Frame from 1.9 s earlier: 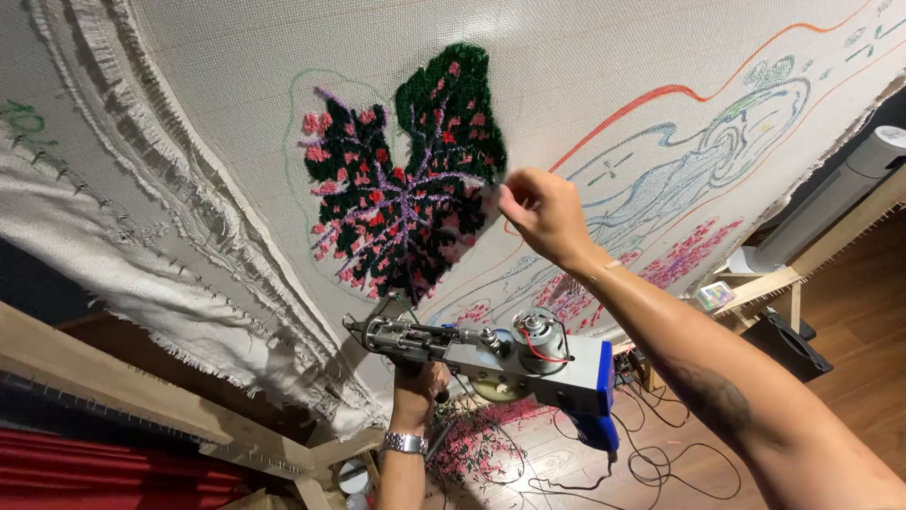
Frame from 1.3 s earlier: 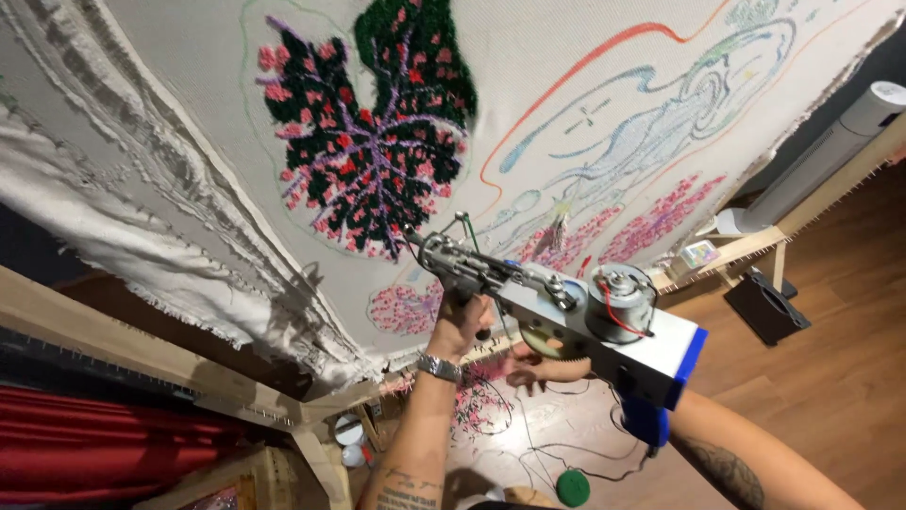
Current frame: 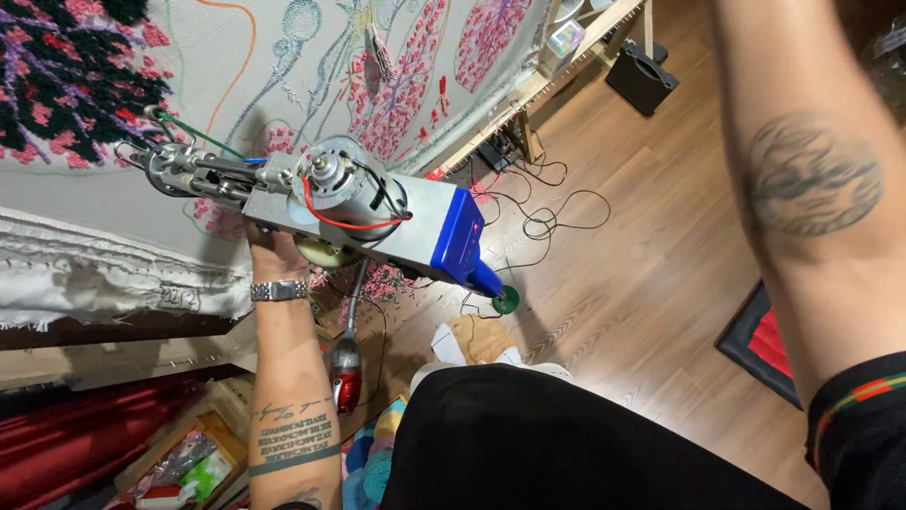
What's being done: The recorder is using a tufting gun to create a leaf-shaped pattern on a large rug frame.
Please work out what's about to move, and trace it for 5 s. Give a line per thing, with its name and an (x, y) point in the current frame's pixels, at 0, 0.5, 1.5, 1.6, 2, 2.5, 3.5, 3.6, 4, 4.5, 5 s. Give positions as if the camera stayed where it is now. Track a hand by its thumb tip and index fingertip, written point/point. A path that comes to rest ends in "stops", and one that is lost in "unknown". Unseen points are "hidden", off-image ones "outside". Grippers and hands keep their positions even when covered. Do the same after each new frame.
silver and blue tufting gun: (333, 215) (314, 238) (403, 114) (410, 113) (405, 87) (383, 33) (335, 39) (320, 44) (339, 55) (345, 55) (349, 53)
dark green yarn strand: hidden hidden hidden hidden (360, 224) (322, 164) (322, 144) (319, 142) (345, 155) (345, 147) (318, 126)
left hand: (277, 204)/(268, 182) (278, 222)/(261, 196) (331, 158)/(337, 174) (333, 154)/(341, 163) (330, 124)/(335, 130) (292, 44)/(293, 43) (273, 36)/(264, 34) (269, 38)/(260, 33) (297, 52)/(271, 41) (296, 50)/(264, 35) (288, 41)/(258, 34)

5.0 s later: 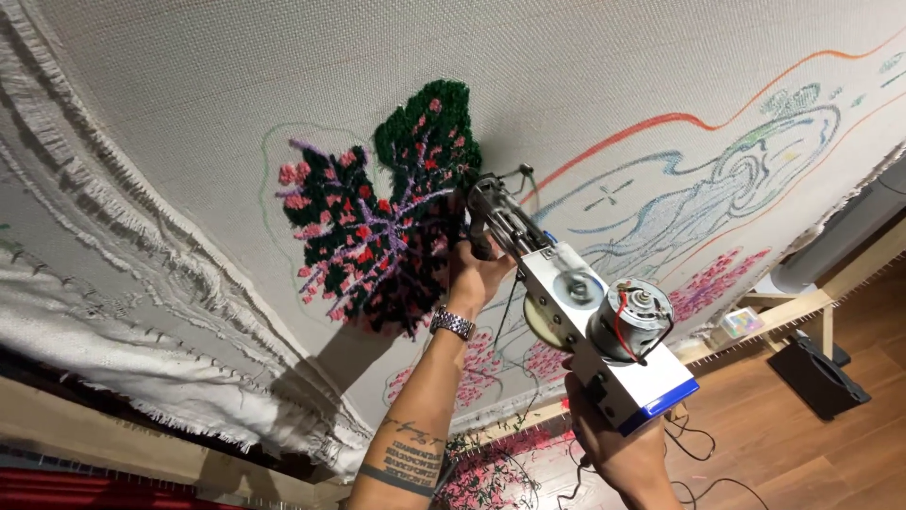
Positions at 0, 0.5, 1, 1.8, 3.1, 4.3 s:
silver and blue tufting gun: (578, 302) (626, 315) (676, 350) (646, 339) (573, 297) (659, 328)
dark green yarn strand: (505, 323) (530, 352) (550, 376) (540, 382) (511, 345) (533, 359)
left hand: (513, 255)/(490, 241) (537, 279)/(536, 265) (574, 311)/(577, 312) (566, 318)/(560, 318) (525, 258)/(514, 249) (559, 288)/(568, 290)
right hand: (572, 395)/(578, 370) (637, 413)/(639, 398) (692, 451)/(692, 425) (668, 436)/(672, 410) (576, 388)/(581, 362) (673, 424)/(676, 402)

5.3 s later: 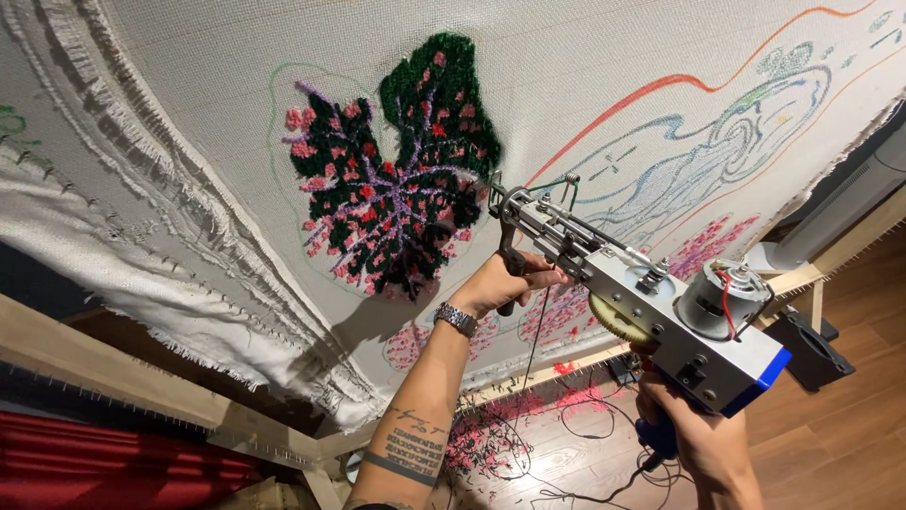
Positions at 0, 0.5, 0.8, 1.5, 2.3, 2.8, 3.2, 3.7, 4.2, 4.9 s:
silver and blue tufting gun: (634, 297) (600, 267) (571, 262) (580, 256) (584, 256) (642, 285) (664, 299) (681, 304) (662, 308) (647, 312)
dark green yarn strand: (538, 336) (528, 315) (510, 314) hidden hidden (547, 317) (539, 347) (579, 337) (571, 339) (551, 346)
left hand: (531, 285)/(549, 271) (540, 248)/(538, 250) (520, 231)/(508, 237) (487, 199)/(527, 202) (517, 232)/(524, 216) (557, 246)/(557, 255) (556, 256)/(557, 247) (469, 178)/(462, 162) (458, 181)/(454, 181) (461, 189)/(460, 194)
right hand: (652, 384)/(658, 368) (611, 351)/(611, 325) (576, 341)/(579, 318) (582, 331)/(583, 310) (584, 335)/(584, 313) (651, 375)/(654, 361) (666, 391)/(673, 406) (677, 399)/(681, 406) (668, 403)/(674, 383) (660, 406)/(664, 387)

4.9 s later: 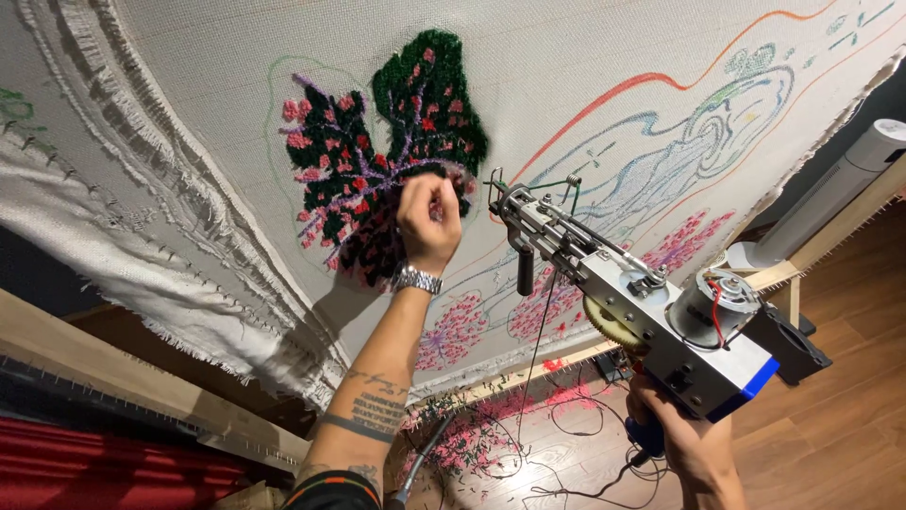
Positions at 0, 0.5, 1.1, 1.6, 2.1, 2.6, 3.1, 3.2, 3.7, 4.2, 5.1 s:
silver and blue tufting gun: (630, 300) (613, 289) (590, 269) (549, 247) (549, 251) (558, 250) (565, 253) (570, 256) (637, 274) (658, 287) (611, 272)
dark green yarn strand: (539, 336) (534, 335) (526, 320) (508, 323) (511, 320) hidden hidden hidden (553, 311) (550, 324) (538, 326)
left hand: (449, 183)/(448, 189) (537, 265)/(516, 255) (533, 247)/(524, 245) (505, 233)/(500, 234) (494, 211)/(493, 217) (510, 221)/(505, 214) (516, 219)/(512, 211) (516, 217)/(513, 208) (560, 251)/(562, 249) (562, 259)/(563, 255) (548, 259)/(542, 261)
right hand: (643, 390)/(647, 371) (627, 376)/(630, 355) (599, 350)/(603, 326) (563, 323)/(573, 300) (557, 325)/(563, 305) (563, 330)/(566, 310) (565, 342)/(567, 316) (570, 342)/(573, 320) (654, 368)/(657, 346) (672, 384)/(670, 365) (622, 353)/(624, 332)

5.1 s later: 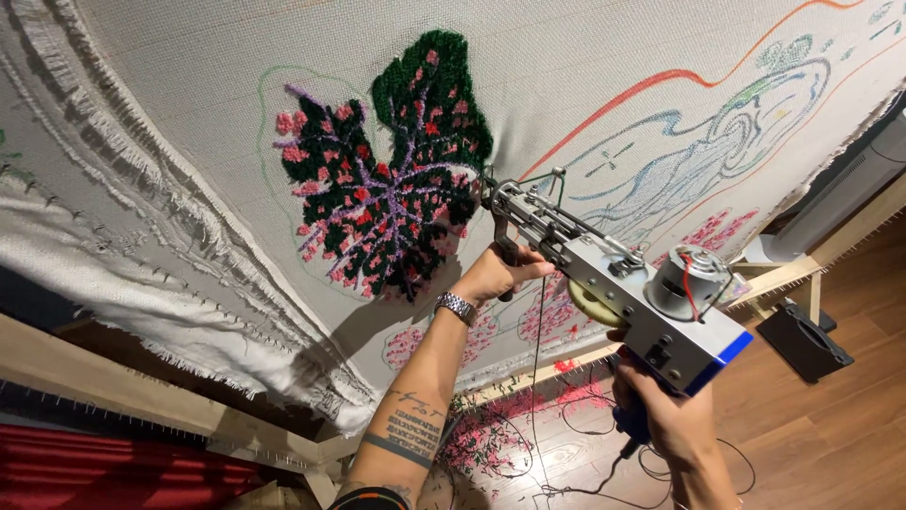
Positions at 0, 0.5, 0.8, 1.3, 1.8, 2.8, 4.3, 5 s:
silver and blue tufting gun: (614, 283) (566, 263) (567, 259) (571, 257) (574, 253) (669, 300) (647, 310) (647, 309)
dark green yarn strand: (539, 337) (528, 337) (521, 326) hidden hidden (587, 338) (570, 344) (566, 346)
left hand: (550, 269)/(544, 270) (519, 235)/(512, 238) (519, 232)/(509, 230) (521, 227)/(518, 220) (508, 218)/(511, 201) (574, 278)/(577, 275) (484, 191)/(479, 181) (485, 212)/(475, 212)
right hand: (625, 369)/(628, 347) (574, 349)/(583, 328) (574, 344)/(580, 320) (576, 341)/(582, 318) (578, 337)/(580, 314) (688, 396)/(691, 375) (660, 398)/(668, 374) (661, 397)/(662, 366)

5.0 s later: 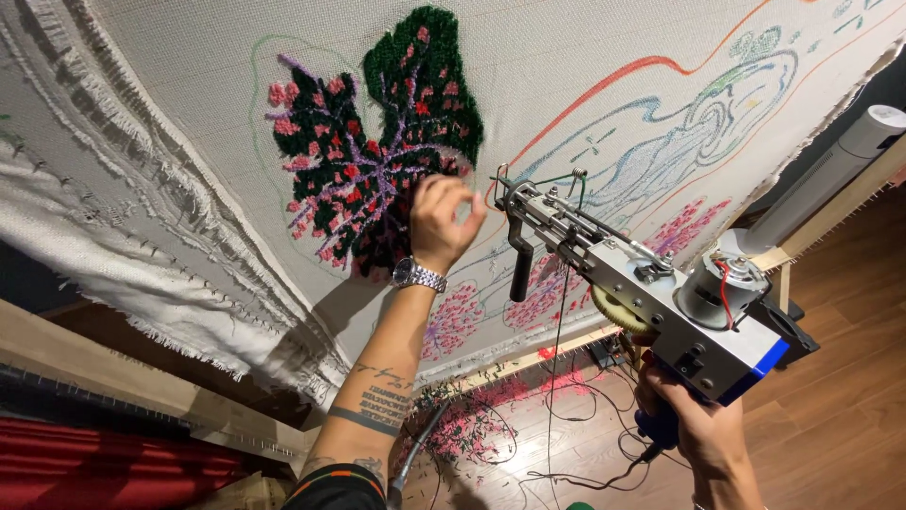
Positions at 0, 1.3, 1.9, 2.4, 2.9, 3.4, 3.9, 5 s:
silver and blue tufting gun: (640, 290) (622, 284) (607, 266) (570, 245) (541, 245) (541, 240) (548, 244) (642, 239)
dark green yarn strand: (559, 329) (546, 330) (546, 326) (547, 325) (530, 330) hidden hidden (552, 279)
left hand: (479, 195)/(469, 195) (557, 267)/(561, 259) (553, 256)/(555, 260) (520, 229)/(511, 234) (487, 213)/(485, 223) (493, 201)/(490, 211) (499, 204)/(499, 207) (556, 219)/(554, 222)
right hand: (653, 376)/(653, 346) (646, 374)/(648, 346) (629, 360)/(628, 327) (578, 338)/(587, 322) (545, 322)/(553, 304) (549, 308)/(555, 289) (558, 317)/(565, 299) (661, 329)/(658, 304)

